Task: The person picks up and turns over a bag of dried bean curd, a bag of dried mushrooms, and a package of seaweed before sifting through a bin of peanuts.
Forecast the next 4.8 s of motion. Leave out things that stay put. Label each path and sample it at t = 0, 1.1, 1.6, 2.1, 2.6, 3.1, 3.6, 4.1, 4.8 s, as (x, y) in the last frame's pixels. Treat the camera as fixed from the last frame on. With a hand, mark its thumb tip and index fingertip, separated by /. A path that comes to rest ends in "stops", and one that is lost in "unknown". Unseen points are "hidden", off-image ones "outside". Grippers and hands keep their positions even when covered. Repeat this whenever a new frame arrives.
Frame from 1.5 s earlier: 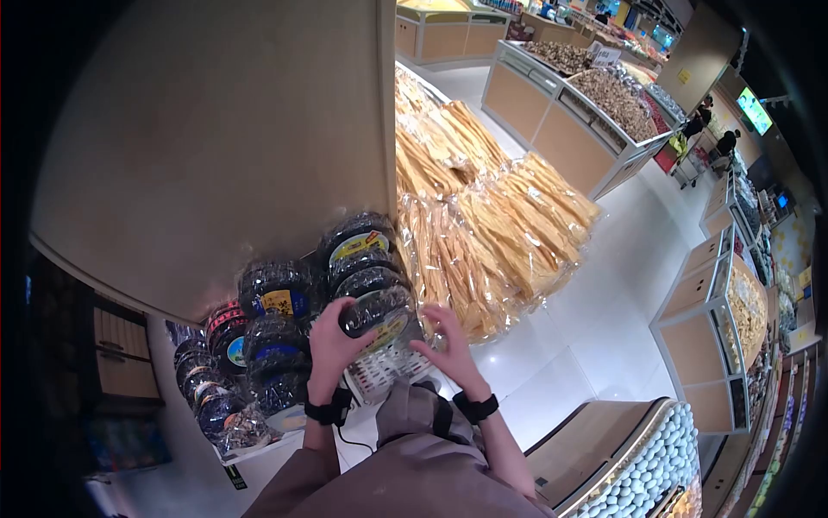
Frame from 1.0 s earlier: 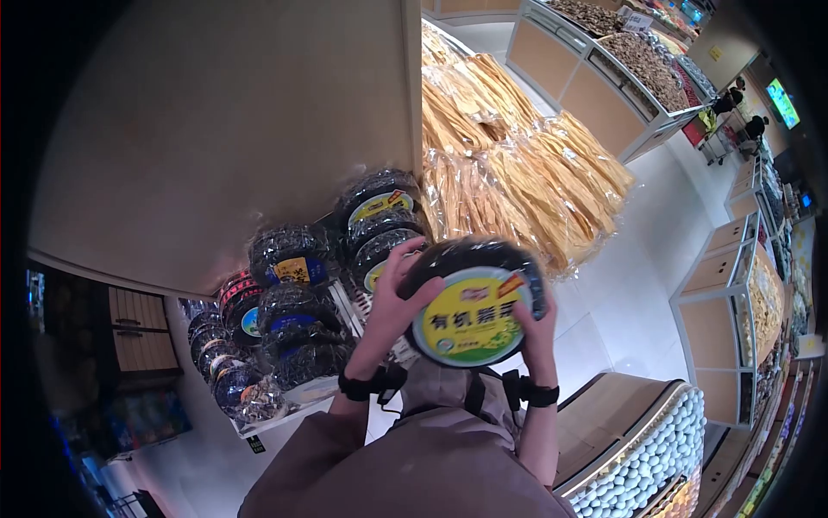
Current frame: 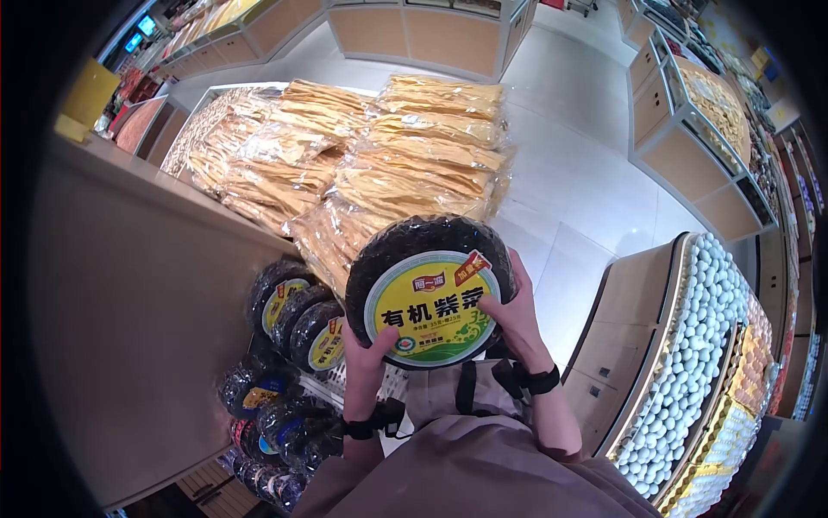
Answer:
round package of dried seaweed: (430, 293) (641, 176) (622, 161) (616, 89) (568, 37) (526, 7) (531, 5) (516, 1) outside
left hand: (393, 327)/(371, 294) (623, 182)/(594, 150) (610, 160)/(580, 140) (603, 82)/(576, 71) (568, 36)/(537, 23) (554, 34)/(536, 15) (552, 22)/(529, 20) (531, 15)/(512, 18) outside
right hand: (474, 295)/(492, 245) (668, 183)/(666, 168) (645, 165)/(641, 153) (633, 95)/(632, 91) (590, 51)/(586, 49) (559, 16)/(545, 6) (547, 8)/outside outside outside

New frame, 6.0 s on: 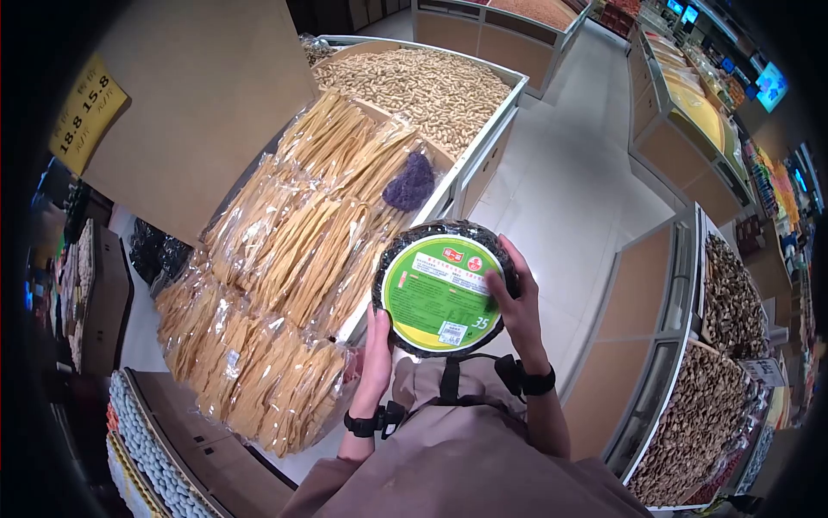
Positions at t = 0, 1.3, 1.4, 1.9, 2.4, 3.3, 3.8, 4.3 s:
round package of dried seaweed: (445, 289) (554, 128) (547, 119) (494, 107) (455, 102) (447, 104) (443, 117) (445, 107)
left hand: (382, 312)/(381, 294) (516, 122)/(503, 125) (511, 114)/(498, 118) (467, 118)/(453, 119) (445, 115)/(429, 118) (453, 117)/(431, 121) (451, 133)/(433, 140) (448, 119)/(438, 131)
right hand: (484, 275)/(501, 239) (584, 118)/(590, 114) (578, 109)/(582, 105) (521, 92)/(519, 84) (478, 95)/(476, 88) (467, 93)/(455, 88) (464, 100)/(452, 102) (460, 92)/(451, 93)

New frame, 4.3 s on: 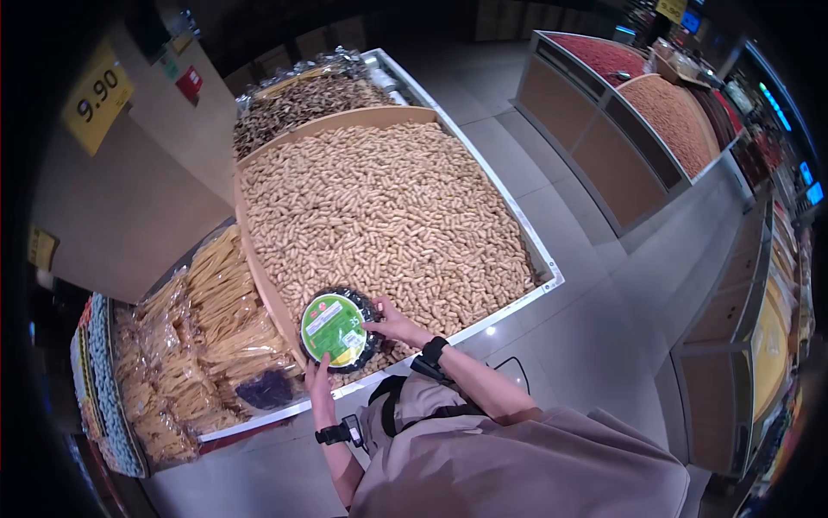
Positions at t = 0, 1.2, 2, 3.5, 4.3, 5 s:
round package of dried seaweed: (339, 329) (497, 269) stops
handful of peanuts in shells: hidden hidden hidden (352, 322) (336, 311) (332, 314)
left hand: (325, 355)/(319, 353) (482, 291)/(465, 282) (348, 318)/(333, 305) (328, 308)/(339, 304) (322, 304)/(332, 300) (317, 305)/(327, 301)
right hand: (362, 326)/(370, 302) (519, 265)/(526, 249) (409, 296)/(413, 283) (343, 302)/(358, 293) (337, 282)/(333, 290) (323, 289)/(327, 303)

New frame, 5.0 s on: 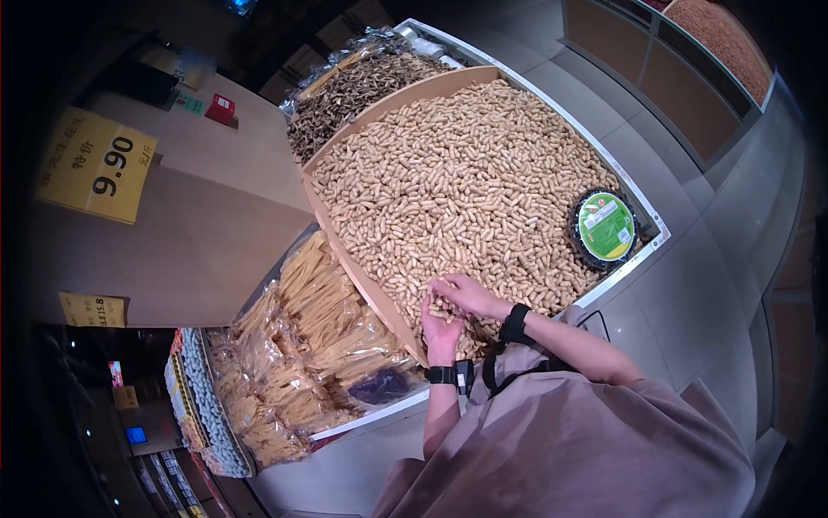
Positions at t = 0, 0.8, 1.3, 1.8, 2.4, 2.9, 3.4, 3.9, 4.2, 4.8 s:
handful of peanuts in shells: (444, 306) (441, 305) (430, 315) (412, 328) (422, 336) (434, 324) (437, 308) (429, 313) (424, 316) (414, 316)
left hand: (425, 297)/(435, 290) (421, 309)/(428, 292) (400, 320)/(407, 296) (384, 329)/(393, 309) (400, 326)/(407, 313) (414, 320)/(421, 308) (420, 307)/(427, 293) (414, 308)/(424, 293) (408, 308)/(417, 292) (393, 305)/(400, 286)
right hand: (432, 284)/(438, 296) (457, 253)/(456, 277) (466, 276)/(450, 285) (445, 295)/(424, 299) (447, 315)/(429, 307) (447, 300)/(435, 296) (439, 281)/(431, 279) (437, 285)/(424, 279) (446, 288)/(431, 277) (439, 293)/(429, 282)

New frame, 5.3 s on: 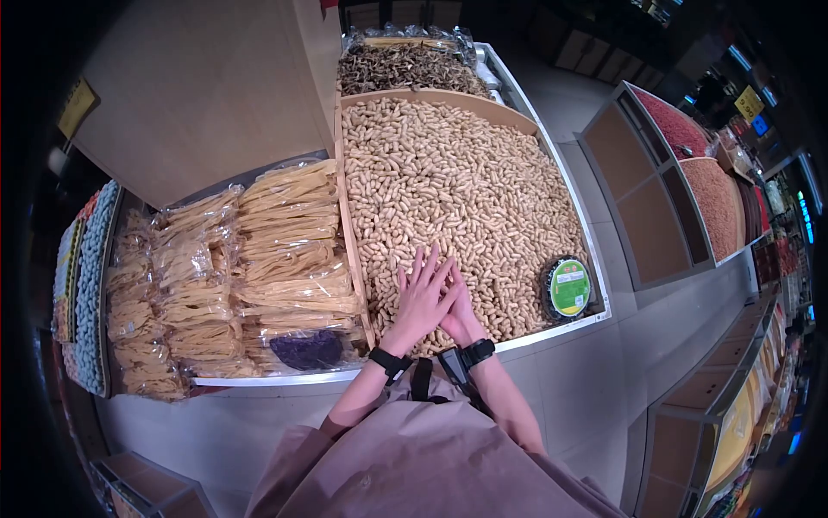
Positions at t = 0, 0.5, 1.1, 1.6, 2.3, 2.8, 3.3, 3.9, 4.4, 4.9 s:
handful of peanuts in shells: (433, 281) (450, 278) (427, 276) (402, 279) hidden hidden (420, 284) (416, 284) (409, 297) (400, 301)
left hand: (458, 289)/(450, 261) (433, 294)/(428, 266) (405, 264)/(419, 262) (394, 263)/(403, 257) (410, 257)/(418, 255) (423, 263)/(431, 259) (425, 269)/(429, 267) (420, 270)/(423, 268) (405, 277)/(418, 278) (394, 282)/(406, 279)
right hand: (455, 267)/(433, 262) (466, 260)/(453, 259) (449, 255)/(425, 245) (445, 247)/(420, 241) (428, 253)/(424, 251) (444, 242)/(433, 251) (443, 247)/(435, 252) (445, 248)/(441, 248) (443, 257)/(444, 256) (449, 265)/(452, 264)

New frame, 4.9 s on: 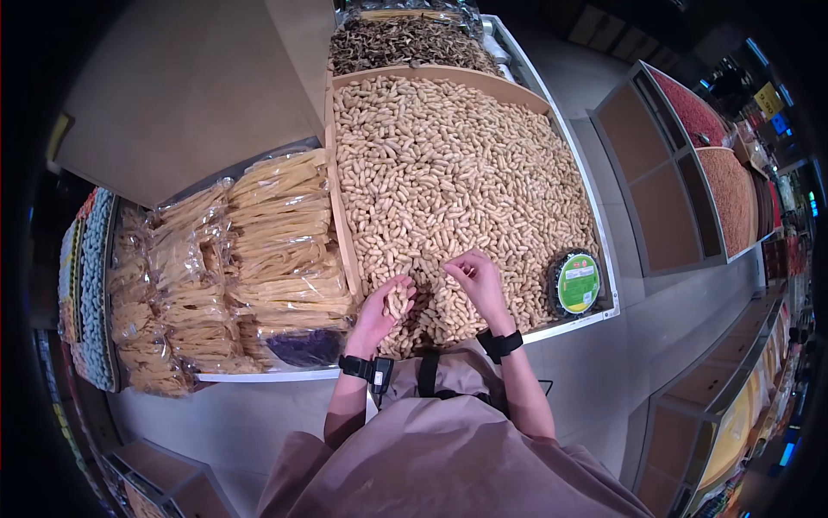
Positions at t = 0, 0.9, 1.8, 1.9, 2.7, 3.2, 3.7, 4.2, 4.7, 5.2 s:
round package of dried seaweed: (576, 282) (576, 282) (576, 282) (576, 282) (576, 282) (576, 282) (576, 282) (576, 282) (568, 282) (560, 273)
left hand: (390, 282)/(403, 278) (396, 276)/(402, 271) (423, 308)/(423, 290) (422, 316)/(423, 293) (423, 334)/(424, 308) (412, 303)/(412, 297) (446, 314)/(429, 296) (453, 316)/(440, 287) (439, 308)/(432, 293) (483, 297)/(479, 287)
right hand: (448, 270)/(452, 268) (444, 297)/(447, 287) (440, 344)/(428, 307) (438, 345)/(427, 308) (439, 313)/(437, 301) (468, 288)/(462, 285) (486, 303)/(483, 299) (547, 290)/(544, 291) (578, 296)/(600, 291) (569, 294)/(585, 288)

